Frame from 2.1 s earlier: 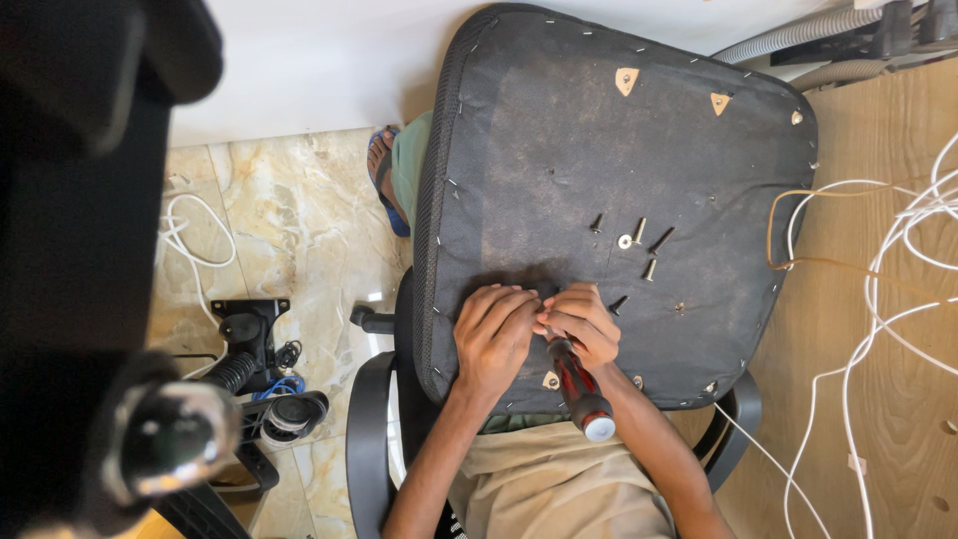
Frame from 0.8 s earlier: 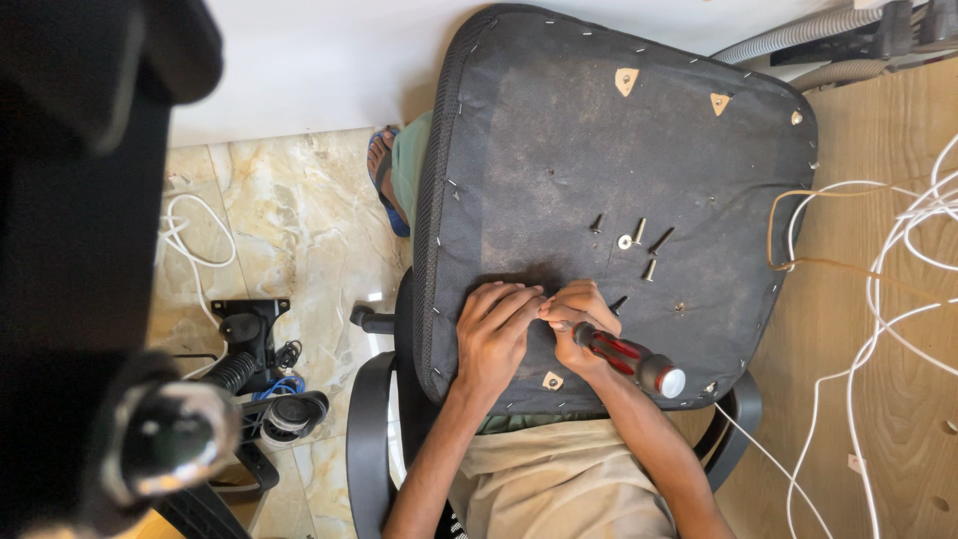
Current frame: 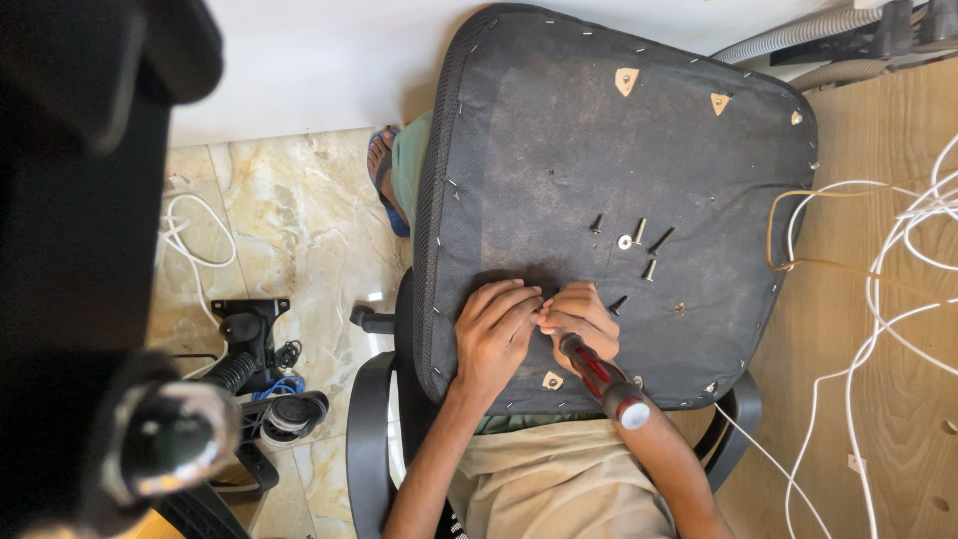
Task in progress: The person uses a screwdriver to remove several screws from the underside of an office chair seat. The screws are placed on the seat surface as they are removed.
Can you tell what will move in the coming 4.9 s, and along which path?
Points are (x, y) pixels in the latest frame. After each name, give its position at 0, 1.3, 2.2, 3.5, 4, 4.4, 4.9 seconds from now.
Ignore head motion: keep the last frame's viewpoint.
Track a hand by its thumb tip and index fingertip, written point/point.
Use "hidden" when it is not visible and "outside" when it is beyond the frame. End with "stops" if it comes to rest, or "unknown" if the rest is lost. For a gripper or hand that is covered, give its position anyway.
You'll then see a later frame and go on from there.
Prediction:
red and black screwdriver: (594, 374) (580, 386) (689, 307) (628, 346) (681, 323) (719, 281) (712, 279)
short black screw: hidden (514, 345) (534, 308) (541, 288) hidden hidden hidden
left hand: (533, 308)/(535, 298) (534, 316)/(540, 288) (540, 307)/(532, 300) (554, 307)/(546, 290) (567, 313)/(575, 290) (595, 256)/(598, 224) (564, 251)/(568, 223)
right hand: (539, 321)/(546, 319) (535, 327)/(539, 315) (600, 294)/(601, 293) (616, 316)/(618, 301) (663, 273)/(665, 268) (705, 220)/(709, 211) (702, 220)/(700, 200)

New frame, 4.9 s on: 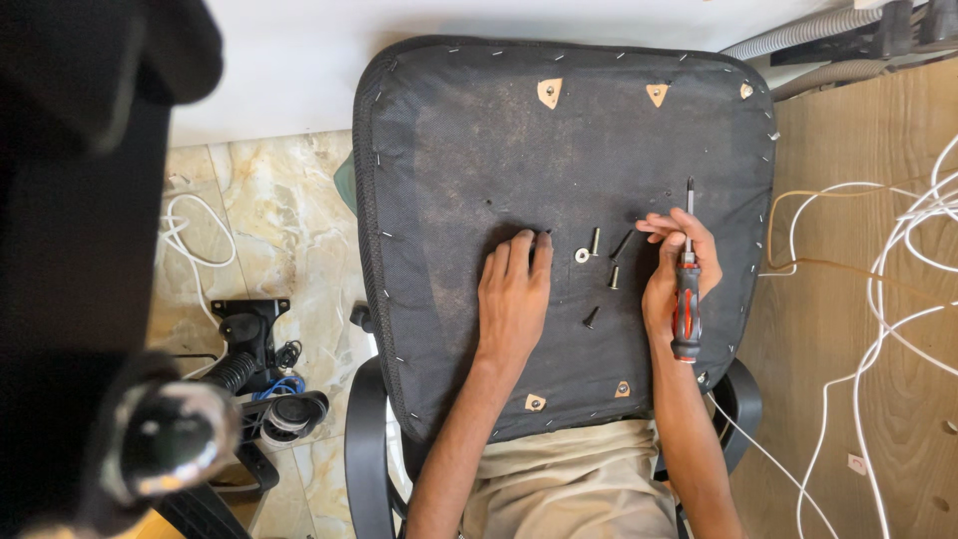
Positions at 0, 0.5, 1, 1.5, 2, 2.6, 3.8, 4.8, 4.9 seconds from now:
red and black screwdriver: (687, 290) (692, 295) (690, 296) (672, 305) (666, 287) (637, 250) (615, 262) (600, 264) (600, 264)
short black screw: (546, 234) (499, 199) (510, 200) (511, 198) (513, 197) (515, 197) (517, 197) hidden hidden
left hand: (539, 264)/(541, 235) (496, 225)/(506, 194) (503, 208)/(503, 177) (492, 206)/(505, 182) (508, 199)/(508, 174) (505, 204)/(509, 183) (505, 205)/(509, 182) (518, 208)/(524, 189) (518, 206)/(523, 188)
right hand: (676, 232)/(675, 211) (680, 242)/(683, 214) (678, 244)/(681, 209) (635, 259)/(640, 219) (589, 246)/(590, 227) (559, 225)/(553, 213) (543, 220)/(544, 209) (527, 218)/(536, 207) (526, 219)/(536, 204)

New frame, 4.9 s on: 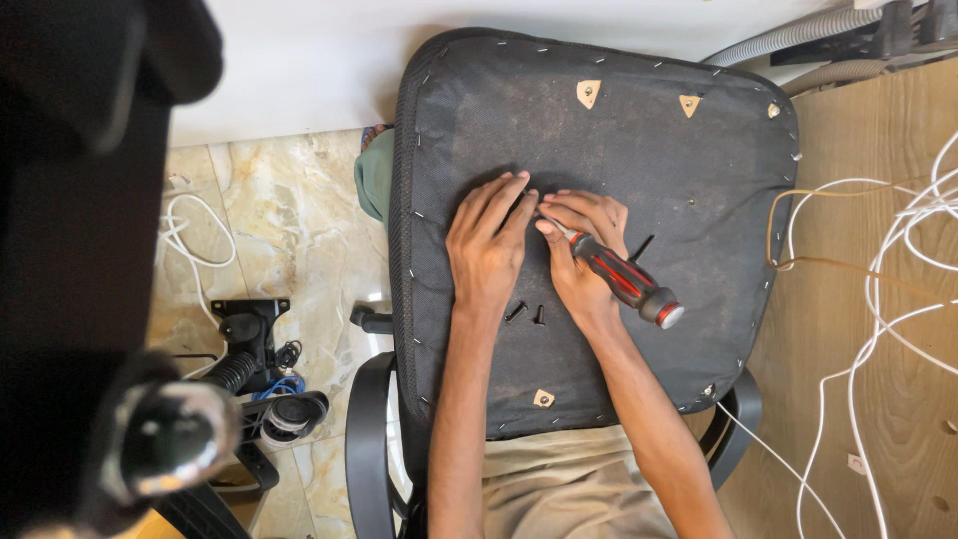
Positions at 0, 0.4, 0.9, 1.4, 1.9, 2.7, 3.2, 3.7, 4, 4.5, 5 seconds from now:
left hand: (527, 209)/(531, 190) (523, 210)/(530, 192) (524, 207)/(526, 168) (527, 208)/(523, 176) (510, 206)/(520, 183) (503, 206)/(515, 183) (507, 206)/(519, 183) (525, 206)/(519, 188) (517, 206)/(520, 188) (527, 207)/(522, 186) (528, 212)/(530, 196)
right hand: (535, 222)/(544, 207) (540, 239)/(565, 198) (556, 232)/(570, 218) (559, 236)/(567, 221) (555, 243)/(563, 223) (536, 245)/(553, 229) (536, 246)/(556, 223) (529, 248)/(555, 226) (532, 245)/(556, 223) (532, 238)/(557, 227) (535, 242)/(563, 217)

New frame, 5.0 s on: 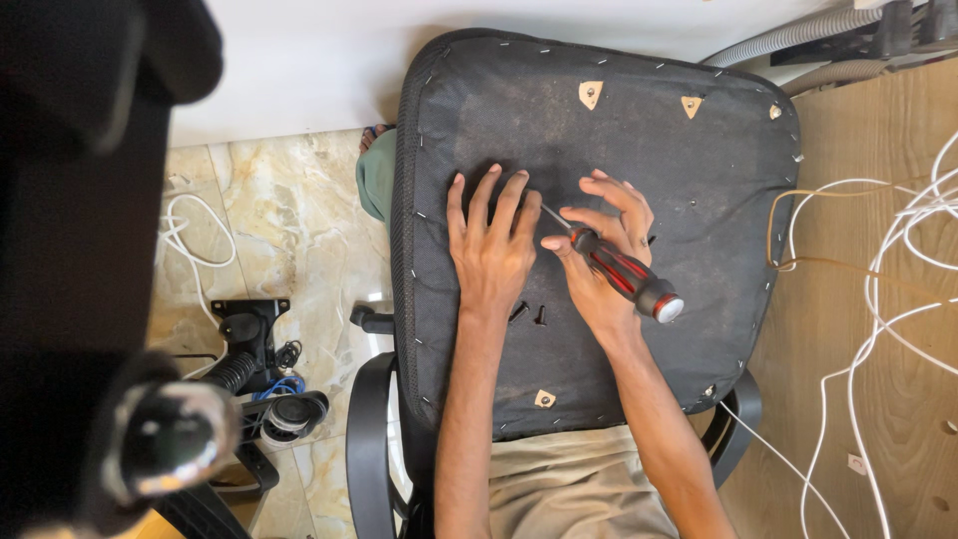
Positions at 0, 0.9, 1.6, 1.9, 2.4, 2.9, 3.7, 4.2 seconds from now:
red and black screwdriver: (609, 262) (604, 255) (570, 272) (573, 267) (570, 268) (595, 253) (600, 255) (612, 253)
left hand: (529, 212)/(531, 196) (531, 206)/(534, 194) (544, 208)/(533, 204) (536, 207)/(533, 201) (541, 207)/(535, 197) (536, 211)/(538, 197) (536, 210)/(538, 190) (549, 205)/(550, 195)
right hand: (536, 243)/(565, 218) (565, 260)/(582, 220) (534, 275)/(558, 237) (550, 250)/(557, 230) (533, 265)/(569, 232) (553, 253)/(571, 225) (554, 259)/(573, 224) (555, 257)/(588, 218)

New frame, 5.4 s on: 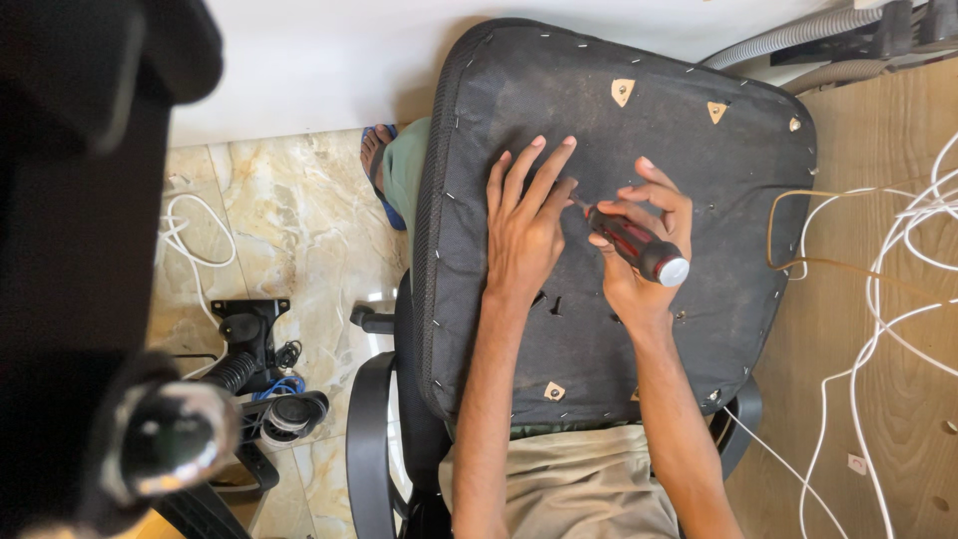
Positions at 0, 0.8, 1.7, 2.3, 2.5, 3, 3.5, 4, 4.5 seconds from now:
red and black screwdriver: (627, 238) (627, 219) (625, 234) (615, 252) (625, 252) (623, 239) (614, 237) (624, 237) (605, 246)
right hand: (581, 231)/(601, 206) (596, 220)/(633, 161) (583, 231)/(590, 189) (547, 245)/(587, 210) (578, 243)/(590, 203) (569, 236)/(606, 212) (576, 231)/(588, 199) (574, 231)/(612, 206) (566, 232)/(577, 205)

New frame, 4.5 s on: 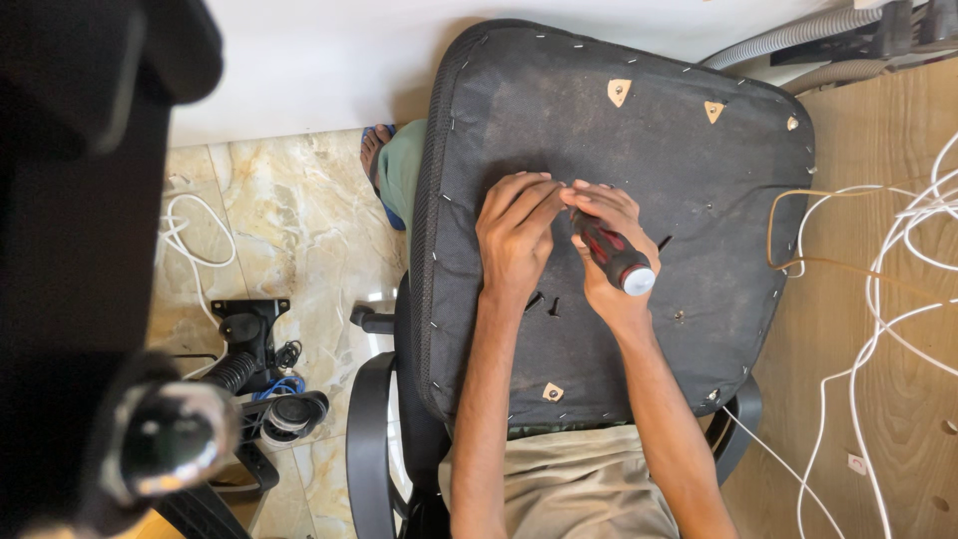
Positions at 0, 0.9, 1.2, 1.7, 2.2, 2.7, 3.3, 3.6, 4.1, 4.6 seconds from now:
red and black screwdriver: (605, 246) (613, 246) (629, 243) (620, 241) (621, 237) (609, 249) (617, 243) (602, 251) (619, 245) (620, 251)
right hand: (565, 231)/(577, 204) (566, 238)/(578, 201) (564, 240)/(605, 208) (580, 240)/(592, 199) (574, 228)/(592, 201) (557, 241)/(588, 199) (559, 235)/(602, 210) (549, 242)/(590, 212) (561, 237)/(604, 213) (562, 242)/(586, 210)

